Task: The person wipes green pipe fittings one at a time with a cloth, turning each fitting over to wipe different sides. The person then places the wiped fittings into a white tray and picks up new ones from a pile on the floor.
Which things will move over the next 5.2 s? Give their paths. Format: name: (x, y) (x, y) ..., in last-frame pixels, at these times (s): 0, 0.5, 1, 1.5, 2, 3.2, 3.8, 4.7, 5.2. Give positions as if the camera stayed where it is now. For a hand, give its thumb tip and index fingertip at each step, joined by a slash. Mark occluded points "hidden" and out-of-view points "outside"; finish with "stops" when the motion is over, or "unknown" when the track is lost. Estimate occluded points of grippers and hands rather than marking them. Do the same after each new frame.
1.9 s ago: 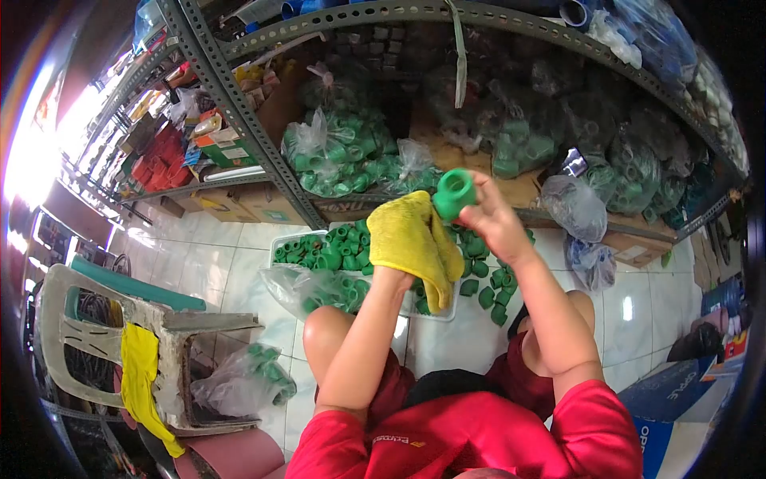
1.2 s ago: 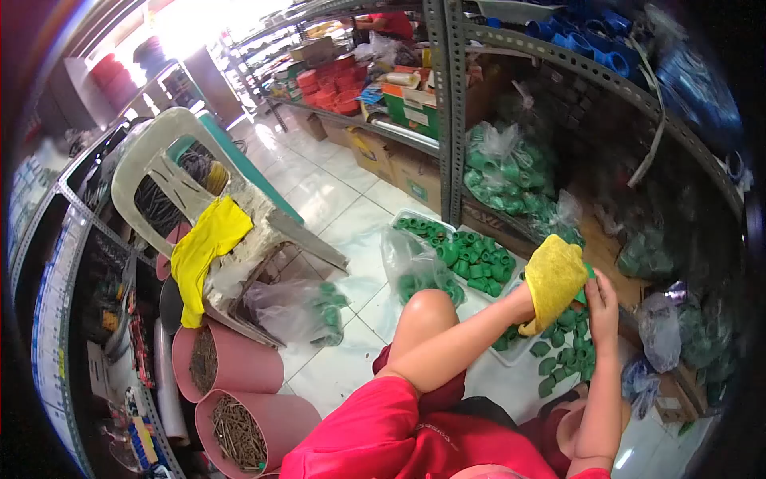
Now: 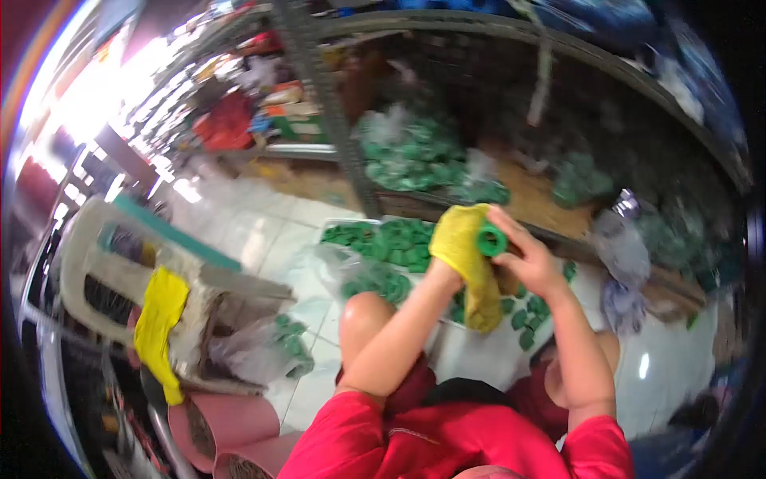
yellow cleaning cloth: (464, 254) (458, 240) (467, 240) (463, 264) (457, 247) (457, 237) (411, 227) (447, 233) (445, 225)
green elbow pipe fitting: (490, 239) (493, 229) (511, 230) (489, 242) (495, 231) (502, 236) (480, 310) (475, 315) (475, 315)
left hand: (502, 251)/(499, 217) (482, 231)/(480, 211) (508, 237)/(506, 230) (468, 217)/(480, 216) (467, 220)/(479, 214) (462, 224)/(463, 209) (392, 205)/(407, 199) (428, 214)/(441, 205) (431, 214)/(451, 201)
right hand: (496, 257)/(494, 216) (494, 249)/(489, 220) (524, 228)/(504, 232) (484, 258)/(480, 225) (497, 252)/(497, 220) (517, 242)/(509, 225) (487, 314)/(499, 310) (512, 309)/(516, 296) (509, 306)/(519, 298)

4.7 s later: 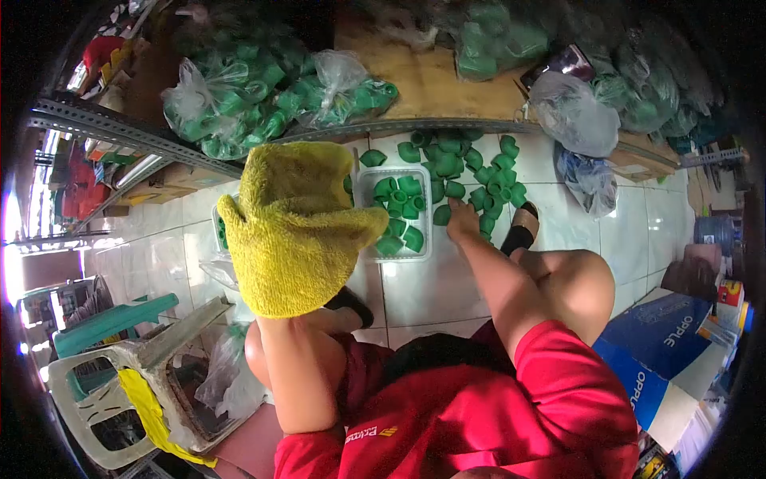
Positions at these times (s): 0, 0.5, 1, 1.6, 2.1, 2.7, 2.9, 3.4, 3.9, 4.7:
yellow cleaning cloth: (296, 230) (271, 246) (340, 235) (368, 229) (341, 231) (348, 233) (349, 244) (336, 226) (348, 220) (385, 218)
green elbow pipe fitting: (442, 216) (446, 219) (349, 214) (318, 243) (281, 214) (360, 200) (360, 205) (359, 215) (358, 224) hidden
left hand: (251, 223)/(268, 189) (240, 245)/(262, 199) (375, 221)/(360, 193) (310, 202)/(347, 183) (254, 213)/(283, 185) (364, 228)/(361, 203) (350, 223)/(371, 191) (354, 207)/(339, 178) (380, 208)/(351, 174) (386, 217)/(376, 174)
right hand: (453, 218)/(453, 201) (449, 217)/(457, 203) (375, 218)/(350, 170) (436, 163)/(420, 156) (414, 204)/(401, 203) (416, 205)/(400, 136) (408, 233)/(364, 189) (385, 230)/(365, 185) (381, 222)/(384, 162) (402, 177)/(391, 161)

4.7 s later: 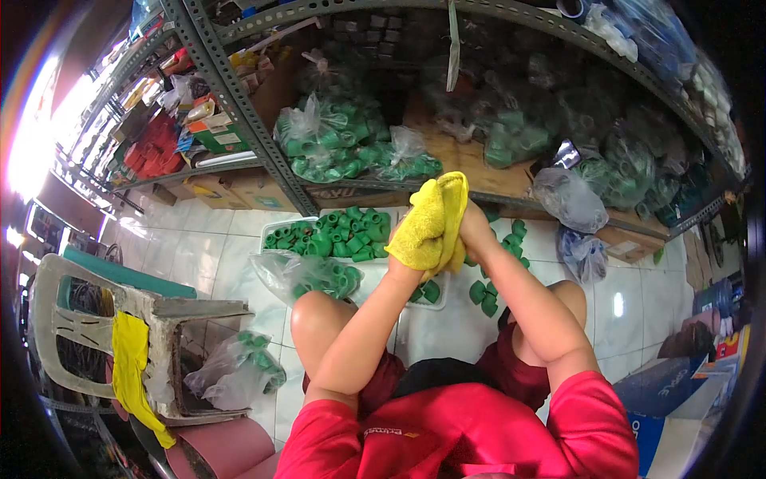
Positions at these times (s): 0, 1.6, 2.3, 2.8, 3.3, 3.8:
yellow cleaning cloth: (431, 224) (434, 220) (417, 226) (435, 235) (437, 215) (449, 207)
green elbow pipe fitting: hidden (445, 204) (427, 204) (461, 233) (426, 200) (445, 212)
left hand: (432, 223)/(430, 198) (442, 219)/(436, 196) (435, 216)/(421, 194) (456, 240)/(442, 197) (434, 206)/(421, 185) (446, 226)/(428, 191)
right hand: (446, 196)/(440, 191) (452, 195)/(445, 186) (441, 202)/(436, 186) (450, 188)/(435, 192) (441, 198)/(441, 174) (479, 171)/(452, 166)

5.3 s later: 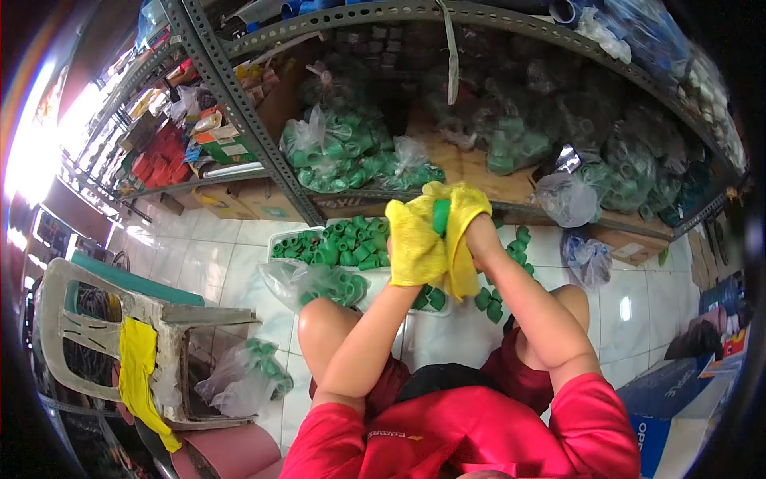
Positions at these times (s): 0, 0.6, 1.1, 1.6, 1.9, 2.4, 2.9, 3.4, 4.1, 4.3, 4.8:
yellow cleaning cloth: (433, 237) (432, 243) (416, 243) (441, 252) (437, 242) (442, 252) (436, 244) (440, 252) (434, 233) (425, 241) (417, 234)
green elbow pipe fitting: (440, 216) (426, 229) (422, 226) (434, 224) (441, 222) (453, 232) (454, 235) (454, 238) (433, 214) (443, 216) (428, 214)
left hand: (449, 228)/(436, 197) (428, 237)/(423, 214) (423, 241)/(418, 221) (447, 248)/(444, 228) (444, 232)/(430, 215) (447, 241)/(443, 217) (451, 248)/(445, 224) (457, 248)/(449, 225) (429, 222)/(418, 212) (439, 240)/(431, 225) (426, 235)/(424, 205)
right hand: (448, 207)/(437, 198) (443, 241)/(438, 215) (435, 239)/(428, 219) (449, 214)/(439, 216) (454, 215)/(442, 202) (455, 210)/(440, 218) (443, 231)/(441, 219) (457, 209)/(442, 212) (447, 223)/(448, 193) (446, 225)/(444, 202) (459, 215)/(447, 203)

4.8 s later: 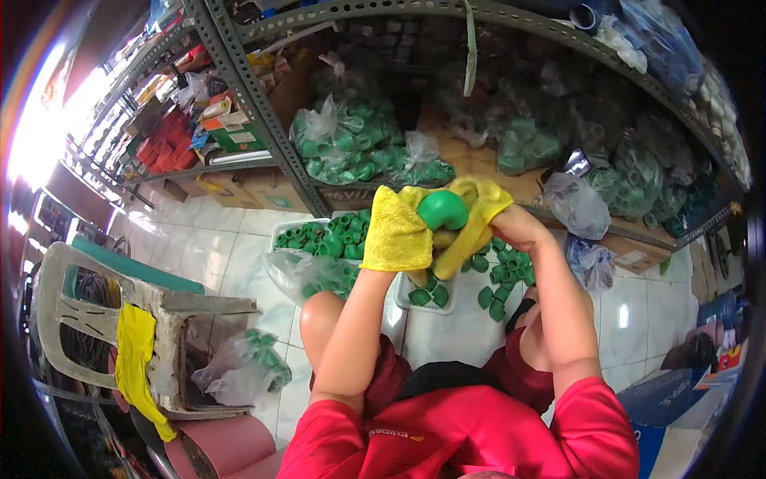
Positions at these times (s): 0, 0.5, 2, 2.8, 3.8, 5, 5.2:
yellow cleaning cloth: (429, 230) (430, 252) (447, 245) (453, 221) (472, 252) (431, 291) (455, 224)
green elbow pipe fitting: (442, 211) (434, 232) (456, 247) (483, 198) (454, 218) (424, 238) (417, 243)
left hand: (438, 231)/(438, 201) (429, 238)/(426, 220) (461, 244)/(455, 212) (378, 223)/(372, 206) (448, 219)/(444, 225) (384, 193)/(416, 181) (386, 191)/(407, 193)
right hand: (472, 212)/(460, 200) (460, 236)/(449, 236) (458, 223)/(451, 224) (505, 183)/(489, 181) (458, 218)/(457, 208) (424, 241)/(422, 238) (429, 241)/(433, 229)

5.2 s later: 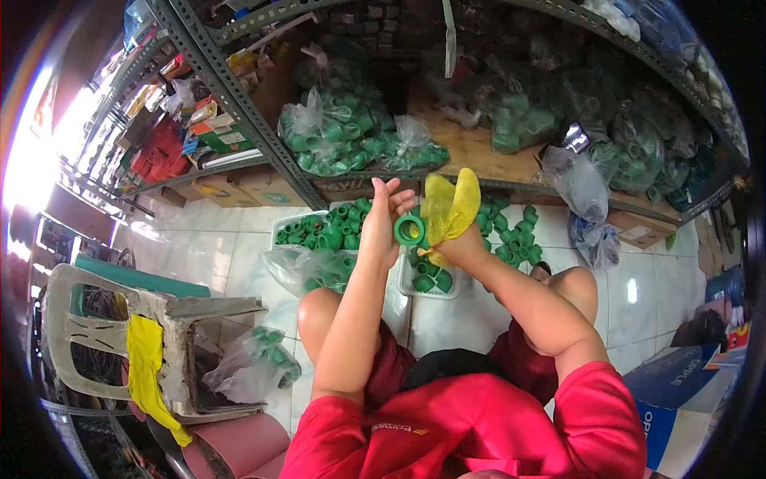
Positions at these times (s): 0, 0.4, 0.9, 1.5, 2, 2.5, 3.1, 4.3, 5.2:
yellow cleaning cloth: (449, 208) (443, 249) (452, 234) (455, 225) (466, 193) (479, 216) (454, 196) (351, 224) (357, 231)
green elbow pipe fitting: (410, 230) (434, 219) (428, 221) (439, 192) (439, 197) hidden hidden hidden hidden
left hand: (374, 180)/(397, 180) (424, 207)/(422, 167) (434, 207)/(429, 195) (424, 193)/(426, 190) (417, 192)/(433, 214) (431, 239)/(409, 228) (454, 224)/(456, 231) (364, 217)/(349, 193) (379, 227)/(369, 206)
right hand: (423, 227)/(426, 215) (427, 216)/(423, 212) (440, 220)/(436, 216) (455, 196)/(450, 191) (444, 218)/(445, 192) (484, 184)/(489, 188) (473, 184)/(465, 192) (456, 253)/(459, 233) (482, 255)/(480, 242)

